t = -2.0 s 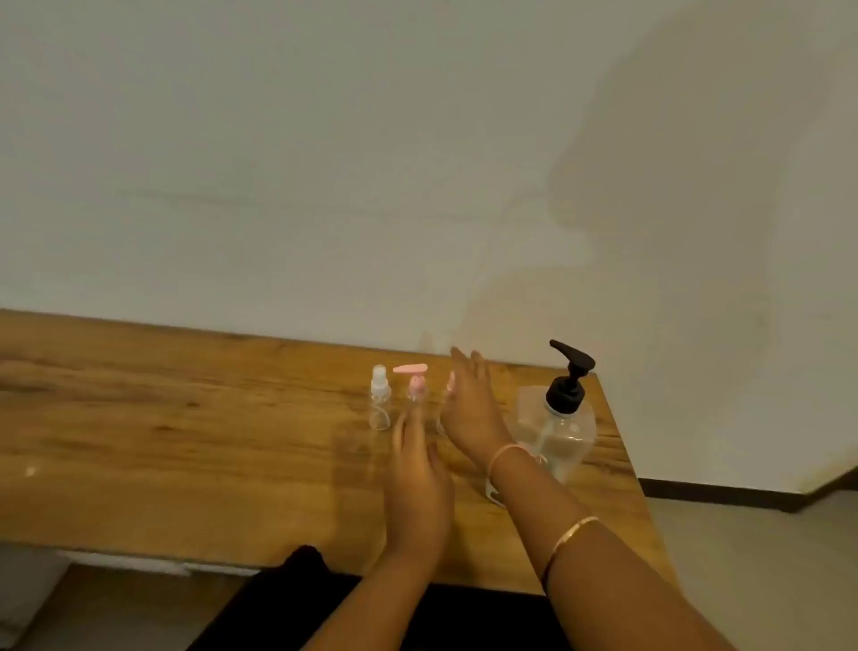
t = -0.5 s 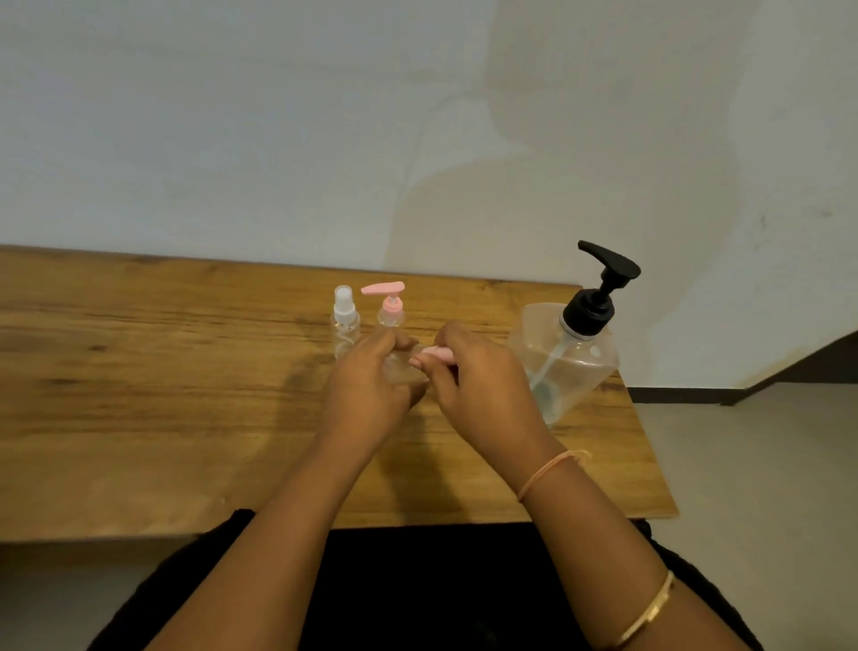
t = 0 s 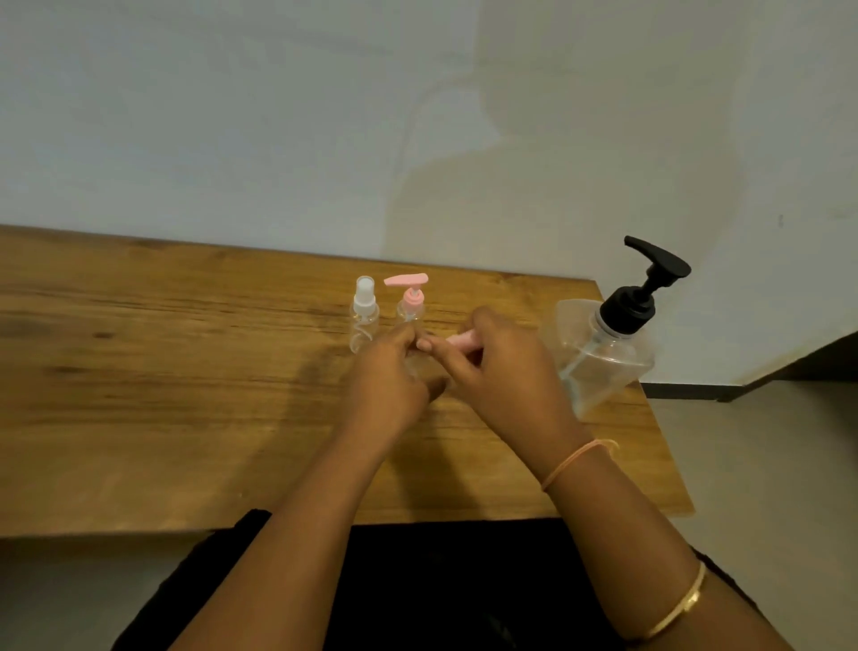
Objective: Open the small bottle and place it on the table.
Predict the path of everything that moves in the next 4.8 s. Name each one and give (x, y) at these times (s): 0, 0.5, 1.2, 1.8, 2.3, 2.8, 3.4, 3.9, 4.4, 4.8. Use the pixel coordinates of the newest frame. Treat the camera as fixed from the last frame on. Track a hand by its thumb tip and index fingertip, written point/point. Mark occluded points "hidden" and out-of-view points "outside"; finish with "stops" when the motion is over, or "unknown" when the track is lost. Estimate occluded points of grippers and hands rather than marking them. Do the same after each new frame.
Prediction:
small clear plastic bottle: (425, 365) (417, 356) (424, 364) (419, 352) (399, 350) (420, 351) (438, 360) (439, 359) (444, 341) (434, 336)
pink spray cap with tube: (463, 342) (448, 323) (452, 321) (475, 322) (495, 419) (483, 431) (461, 458) (449, 468) (428, 495) (453, 455)
left hand: (448, 371)/(444, 344) (454, 361)/(441, 340) (452, 366)/(439, 345) (437, 368)/(427, 332) (424, 359)/(405, 331) (444, 372)/(422, 337) (459, 380)/(441, 346) (458, 376)/(433, 337) (471, 351)/(434, 313) (458, 353)/(424, 317)
right hand: (422, 337)/(454, 339) (429, 336)/(444, 272) (417, 335)/(481, 248) (455, 323)/(456, 297) (491, 409)/(484, 387) (481, 422)/(482, 410) (454, 437)/(486, 425) (437, 441)/(466, 419) (482, 412)/(484, 393) (420, 463)/(405, 439)

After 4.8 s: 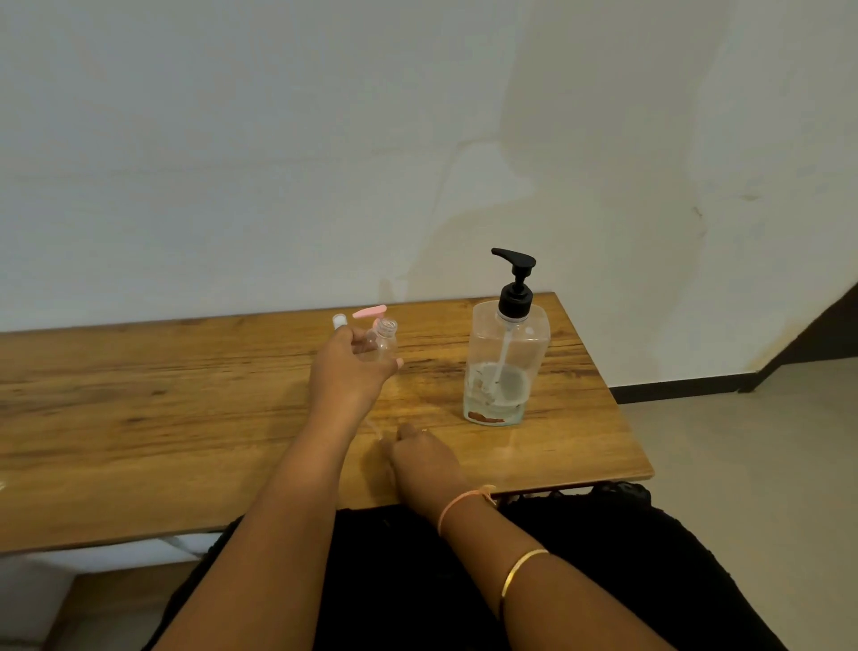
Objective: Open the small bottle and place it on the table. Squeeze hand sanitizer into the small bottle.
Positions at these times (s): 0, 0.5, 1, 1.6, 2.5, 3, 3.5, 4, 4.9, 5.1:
small clear plastic bottle: (379, 344) (389, 344) (380, 346) (375, 340) (417, 322) (444, 299) (463, 289) (464, 285) (458, 286) (460, 298)
pink spray cap with tube: (408, 433) (426, 390) (420, 396) (415, 329) (415, 329) (415, 329) (415, 329) hidden hidden hidden
left hand: (402, 355)/(376, 334) (411, 355)/(387, 335) (404, 356)/(379, 337) (398, 354)/(374, 329) (446, 332)/(411, 289) (467, 300)/(441, 263) (492, 296)/(467, 253) (502, 295)/(467, 240) (496, 298)/(471, 256) (497, 307)/(474, 269)
right hand: (398, 454)/(387, 439) (431, 407)/(431, 393) (431, 412)/(422, 406) (429, 399)/(412, 384) (520, 268)/(520, 239) (522, 267)/(513, 253) (524, 270)/(513, 259) (528, 270)/(515, 269) (522, 272)/(508, 259) (518, 286)/(507, 273)

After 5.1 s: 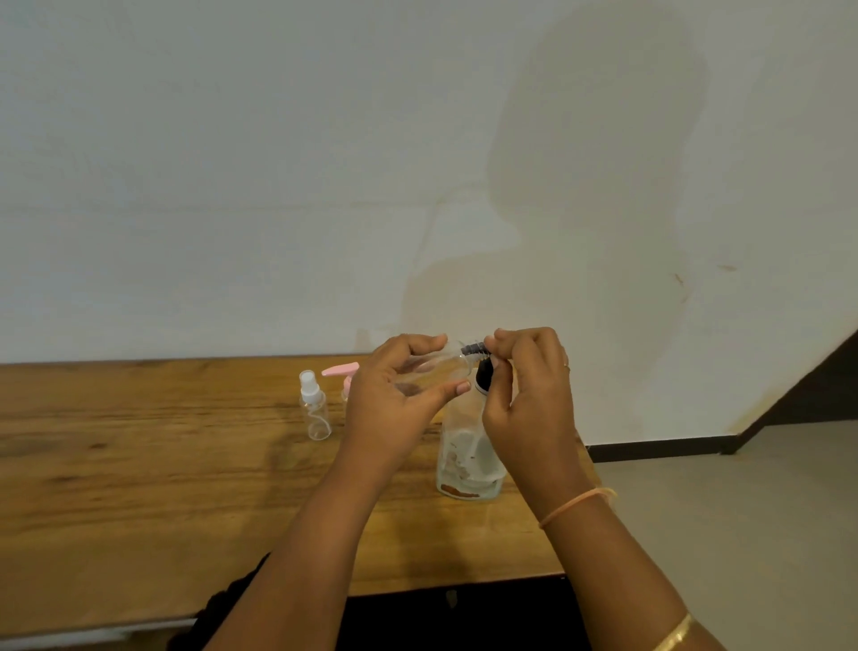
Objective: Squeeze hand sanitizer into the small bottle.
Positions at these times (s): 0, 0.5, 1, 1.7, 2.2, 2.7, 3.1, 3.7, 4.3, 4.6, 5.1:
right hand: (497, 359)/(485, 344) (504, 351)/(484, 336) (503, 349)/(483, 335) (500, 355)/(483, 340) (498, 338)/(486, 328) (497, 338)/(489, 334) (499, 327)/(488, 325) (503, 335)/(487, 328) stops

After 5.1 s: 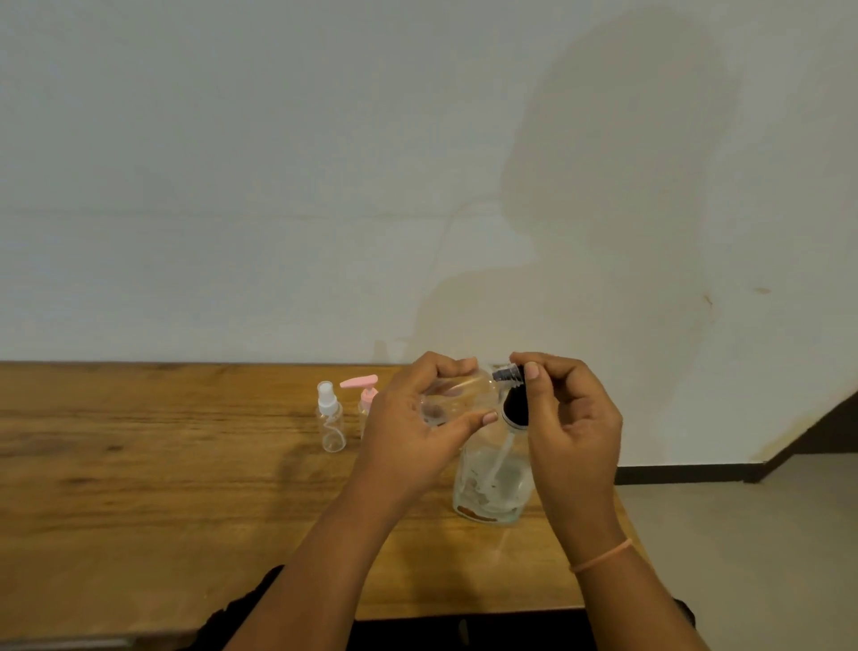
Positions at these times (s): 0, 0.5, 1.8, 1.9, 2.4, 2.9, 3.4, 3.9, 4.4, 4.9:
right hand: (530, 361)/(519, 357) (521, 378)/(512, 374) (525, 375)/(514, 363) (531, 361)/(520, 353) (533, 359)/(519, 358) (526, 348)/(495, 357) (528, 344)/(485, 368) (533, 337)/(491, 364) (531, 337)/(497, 370) (530, 337)/(488, 362)

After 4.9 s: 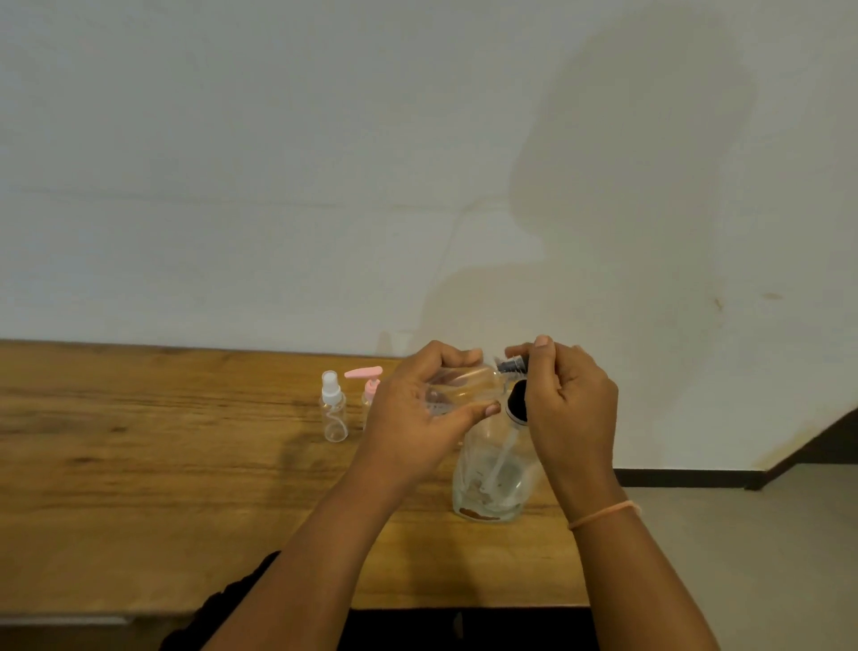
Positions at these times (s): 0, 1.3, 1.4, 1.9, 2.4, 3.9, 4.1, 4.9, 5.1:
right hand: (542, 335)/(498, 359) (542, 337)/(498, 353) (543, 340)/(498, 354) (541, 339)/(502, 340) (540, 339)/(498, 347) (536, 345)/(497, 353) (537, 342)/(499, 352) (536, 343)/(500, 342) (537, 343)/(502, 344)

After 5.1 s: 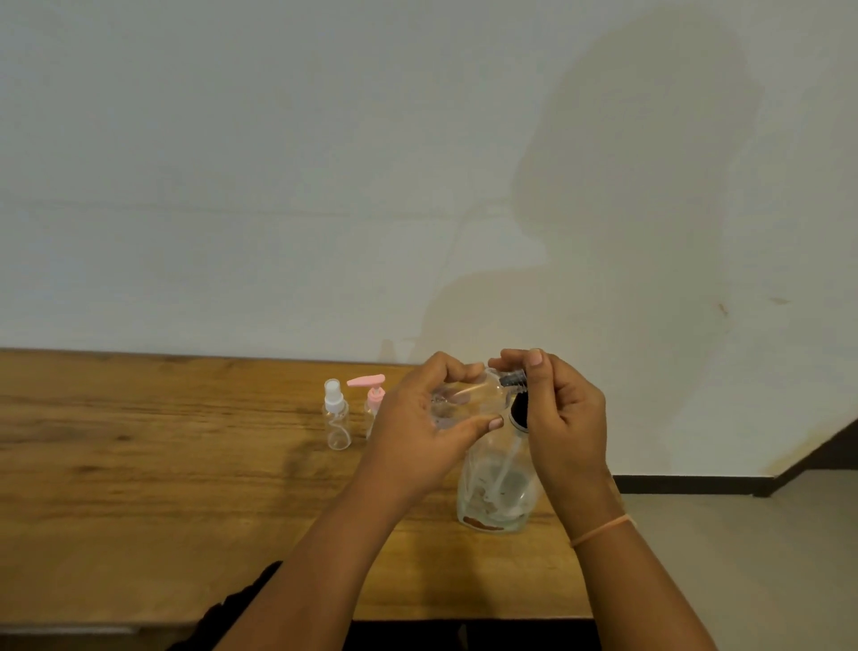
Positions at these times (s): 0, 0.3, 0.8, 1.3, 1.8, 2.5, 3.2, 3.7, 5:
left hand: (506, 418)/(482, 385) (503, 415)/(479, 382) (502, 421)/(479, 388) (502, 418)/(481, 387) (505, 410)/(484, 381) (505, 412)/(502, 353) stops

